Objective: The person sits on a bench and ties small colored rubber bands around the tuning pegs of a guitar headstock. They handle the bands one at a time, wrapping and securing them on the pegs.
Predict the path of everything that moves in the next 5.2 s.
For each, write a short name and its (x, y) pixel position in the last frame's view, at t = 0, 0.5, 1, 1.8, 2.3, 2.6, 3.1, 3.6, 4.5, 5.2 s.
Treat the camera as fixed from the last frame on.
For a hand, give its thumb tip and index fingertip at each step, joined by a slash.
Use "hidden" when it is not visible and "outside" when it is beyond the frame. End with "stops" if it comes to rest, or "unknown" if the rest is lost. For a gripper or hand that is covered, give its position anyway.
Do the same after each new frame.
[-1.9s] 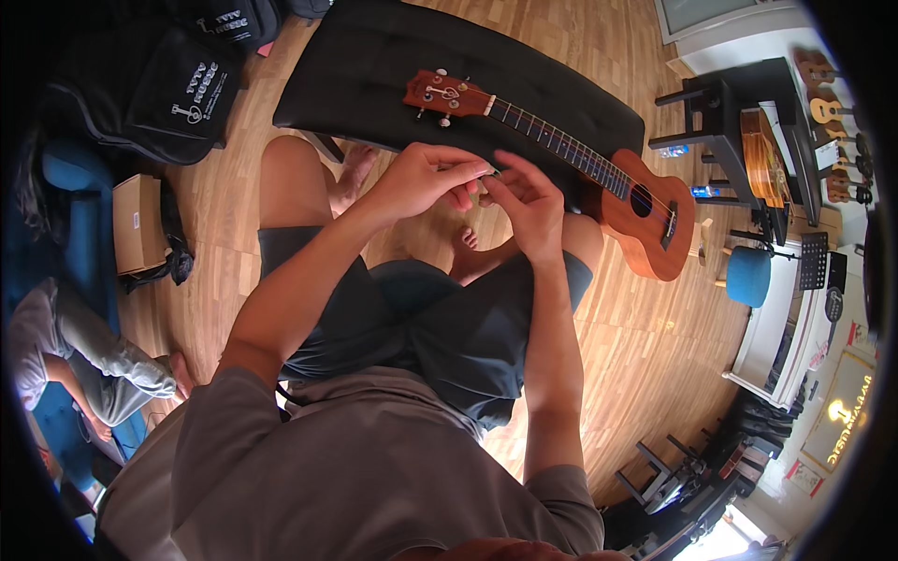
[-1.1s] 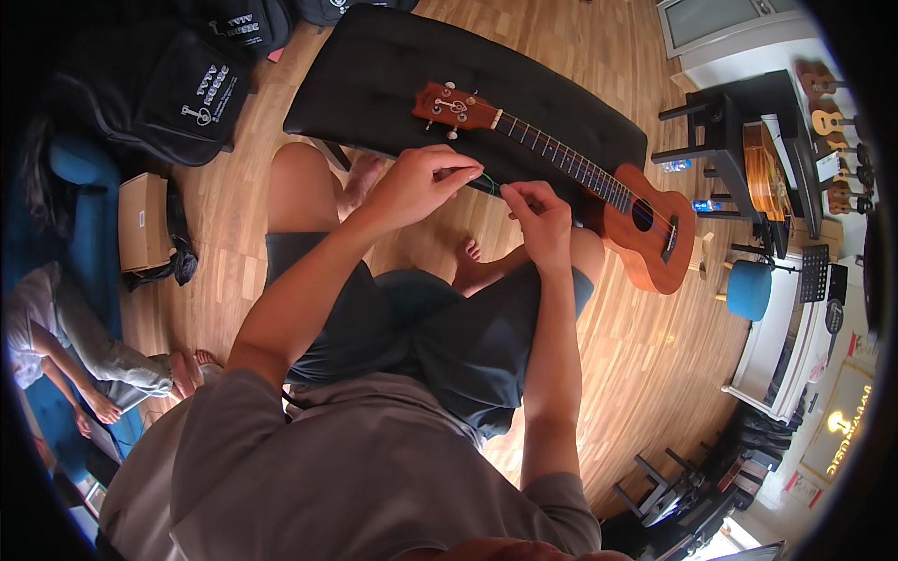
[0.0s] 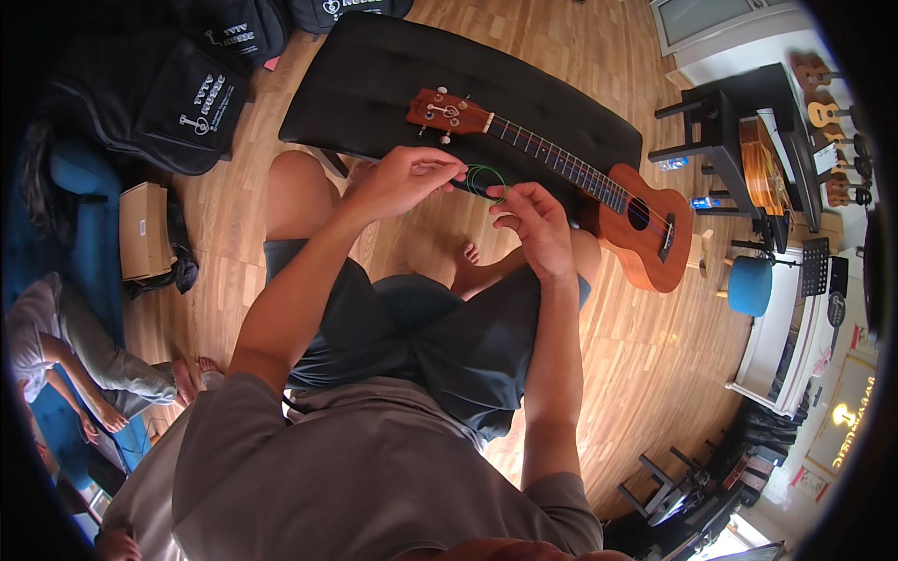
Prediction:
coiled green string: (484, 181) (488, 189) (490, 195) (490, 185) (483, 179) (470, 153) (465, 148) (484, 170) (493, 187) (494, 190)
left hand: (455, 164)/(463, 165) (475, 182)/(475, 182) (473, 177)/(477, 173) (477, 178)/(482, 181) (470, 166)/(479, 169) (455, 140)/(466, 141) (447, 134)/(458, 135) (467, 159)/(476, 158) (473, 180)/(473, 182) (478, 178)/(484, 174)
right hand: (511, 191)/(505, 191) (506, 201)/(500, 200) (500, 213)/(489, 201) (495, 196)/(497, 181) (512, 187)/(510, 169) (481, 213)/(486, 177) (517, 207)/(504, 189) (514, 192)/(504, 183) (499, 191)/(497, 176) (500, 195)/(499, 192)

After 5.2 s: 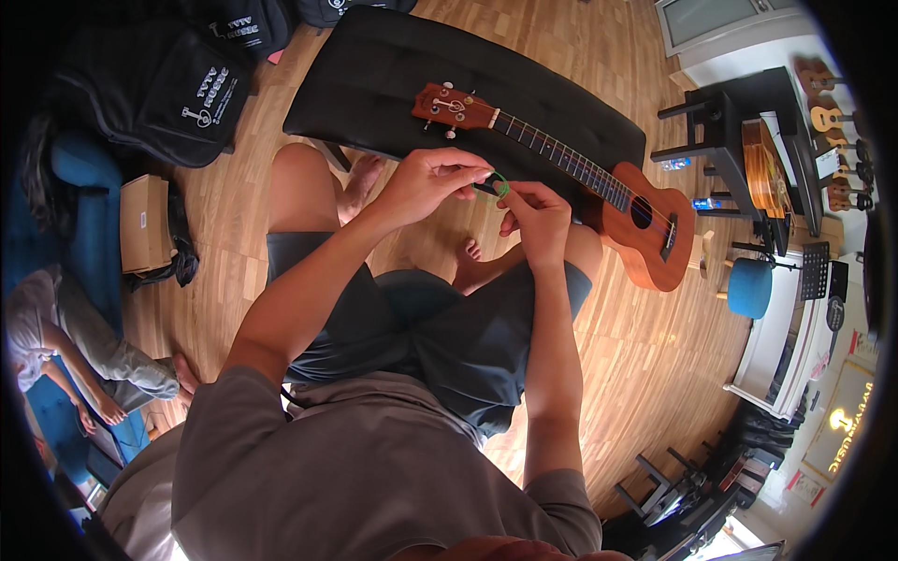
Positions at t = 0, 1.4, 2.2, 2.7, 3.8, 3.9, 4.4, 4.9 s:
coiled green string: (498, 185) (478, 207) (490, 175) (492, 176) (499, 207) (496, 212) (496, 207) (487, 198)
left hand: (482, 172)/(489, 169) (465, 191)/(470, 187) (476, 179)/(478, 173) (477, 184)/(481, 169) (488, 200)/(503, 185) (487, 203)/(496, 196) (481, 205)/(498, 192) (467, 192)/(490, 182)
right hand: (504, 190)/(503, 187) (487, 211)/(477, 194) (524, 177)/(521, 172) (504, 183)/(500, 174) (513, 199)/(503, 193) (509, 207)/(499, 201) (520, 207)/(503, 208) (500, 188)/(488, 201)

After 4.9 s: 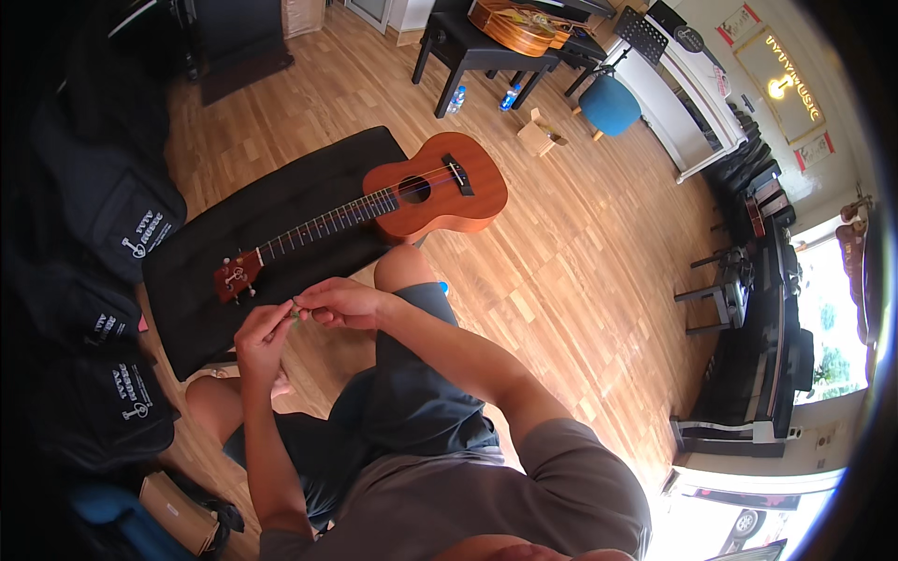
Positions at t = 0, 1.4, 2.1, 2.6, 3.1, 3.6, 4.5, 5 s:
coiled green string: (299, 311) hidden hidden hidden (281, 304) (243, 284) (196, 308) (190, 311)
left hand: (288, 319)/(289, 301) (272, 310)/(275, 302) (248, 299)/(256, 283) (276, 303)/(278, 292) (271, 306)/(272, 302) (228, 294)/(231, 288) (187, 310)/(186, 310) (180, 314)/(180, 314)
right hand: (299, 298)/(301, 312) (284, 300)/(283, 303) (279, 295)/(277, 294) (290, 293)/(285, 293) (293, 291)/(290, 292) (307, 285)/(306, 280) (299, 288)/(301, 285) (307, 288)/(310, 287)

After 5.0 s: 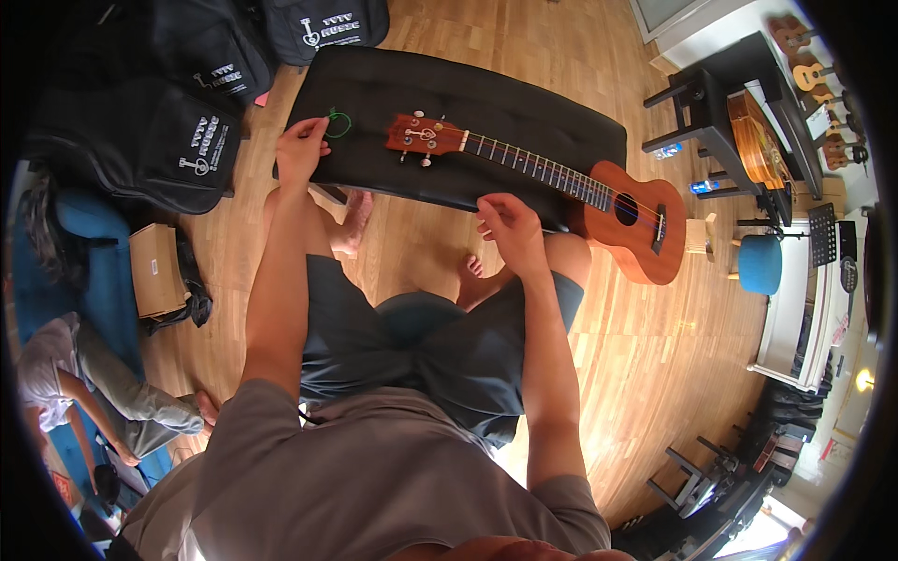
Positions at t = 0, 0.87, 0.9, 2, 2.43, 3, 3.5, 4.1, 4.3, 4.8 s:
left hand: (325, 120)/(323, 120) (399, 136)/(393, 136) (401, 139)/(395, 140) (409, 146)/(416, 149) (409, 151)/(405, 151) (401, 142)/(422, 150) (402, 145)/(420, 154) (397, 142)/(423, 152) (406, 142)/(423, 153) (399, 138)/(423, 149)
right hand: (483, 204)/(481, 203) (503, 184)/(520, 171) (500, 180)/(518, 163) (488, 151)/(505, 127) (486, 152)/(503, 128) (490, 151)/(508, 127) (492, 152)/(512, 128) (500, 148)/(526, 142) stops

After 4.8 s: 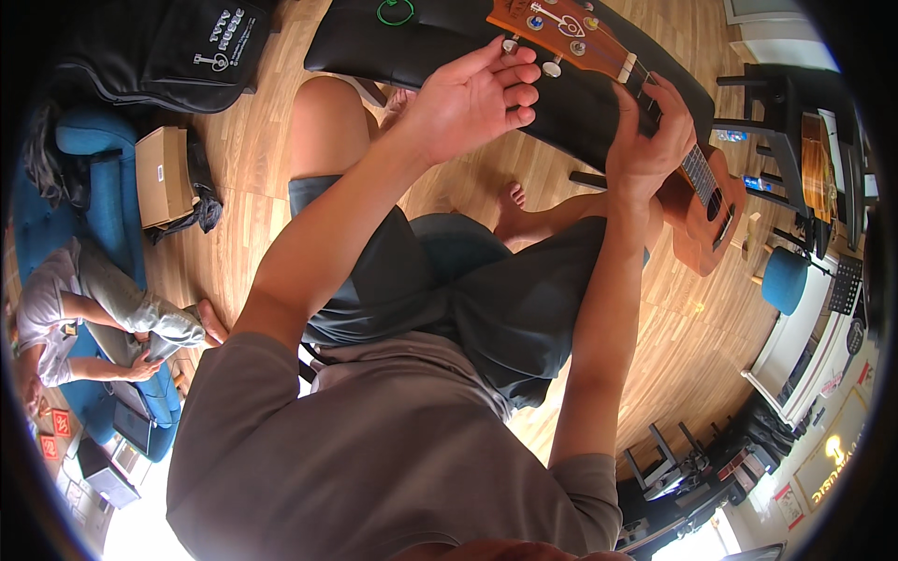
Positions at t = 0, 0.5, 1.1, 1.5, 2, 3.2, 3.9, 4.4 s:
left hand: (494, 38)/(526, 59) (507, 43)/(527, 61) (519, 48)/(517, 63) (500, 38)/(531, 65) (508, 42)/(524, 69) (507, 37)/(524, 60) (504, 36)/(525, 57) (498, 37)/(536, 63)

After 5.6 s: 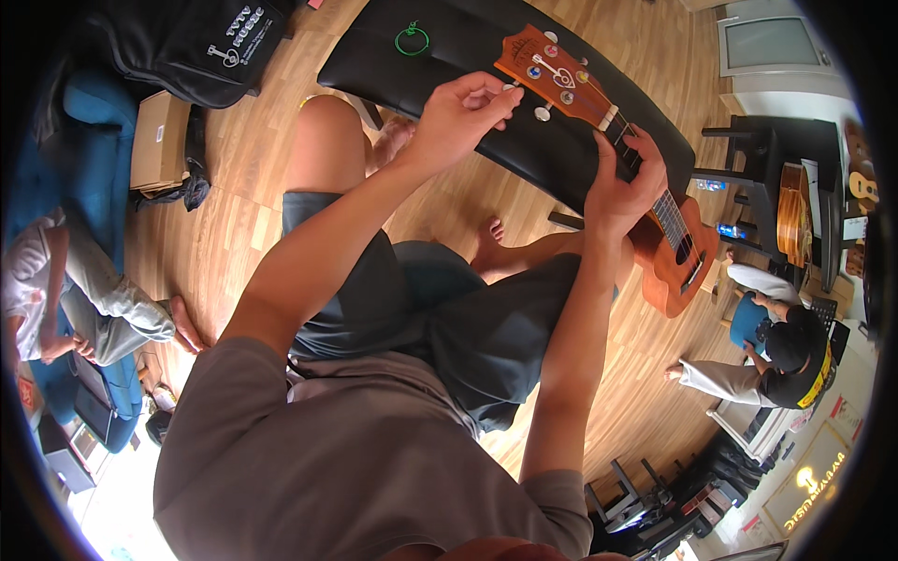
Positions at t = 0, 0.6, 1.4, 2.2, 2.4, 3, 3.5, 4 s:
reddish-brown wooden ukulele: (662, 206) (660, 200) (654, 198) (649, 193) (655, 195) (655, 198) (658, 201) (659, 208)
left hand: (513, 88)/(518, 102) (509, 73)/(522, 71) (508, 77)/(520, 71) (511, 105)/(507, 106) (508, 87)/(528, 108) (519, 102)/(518, 107) (502, 92)/(525, 107) (512, 108)/(511, 98)
right hand: (598, 135)/(628, 138) (584, 131)/(615, 118) (569, 103)/(578, 101) (570, 101)/(579, 101) (585, 101)/(593, 101) (591, 104)/(597, 104) (593, 113)/(602, 113) (584, 119)/(595, 120)

